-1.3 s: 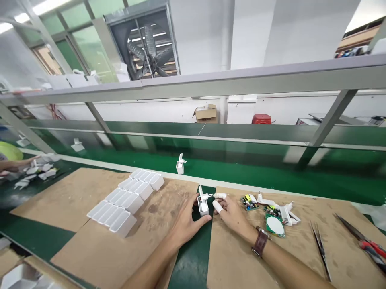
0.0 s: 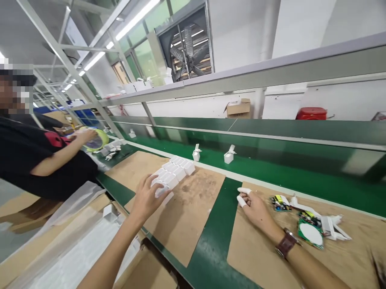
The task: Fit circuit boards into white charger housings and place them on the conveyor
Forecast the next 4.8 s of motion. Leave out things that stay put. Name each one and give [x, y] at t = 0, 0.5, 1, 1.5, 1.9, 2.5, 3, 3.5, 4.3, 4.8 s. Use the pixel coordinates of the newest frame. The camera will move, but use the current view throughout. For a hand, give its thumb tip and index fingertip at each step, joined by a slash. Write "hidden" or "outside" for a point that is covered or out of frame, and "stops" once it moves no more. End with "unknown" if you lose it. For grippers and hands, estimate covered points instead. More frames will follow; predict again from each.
white charger housing: [164, 195] [222, 183] [228, 188] [228, 192] [228, 192] [225, 194] stops
circuit board with white plug cap: [281, 202] [281, 202] [277, 197] [247, 202] [246, 205] [232, 194] stops
left hand: [168, 189]/[163, 189] [222, 185]/[221, 187] [232, 198]/[227, 177] [232, 202]/[229, 178] [232, 201]/[229, 178] [230, 199]/[231, 185] stops
right hand: [239, 196]/[236, 189] [248, 200]/[243, 189] [297, 210]/[278, 195] [261, 210]/[247, 191] [256, 213]/[247, 194] [244, 204]/[232, 187] stops

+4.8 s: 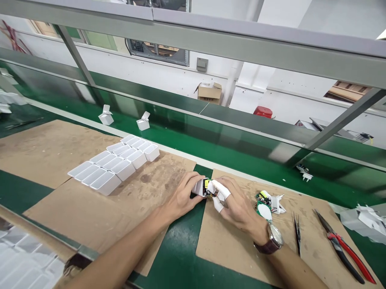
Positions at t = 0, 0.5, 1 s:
right hand: [220, 196]/[212, 180] [216, 199]/[209, 181] [212, 196]/[205, 187]

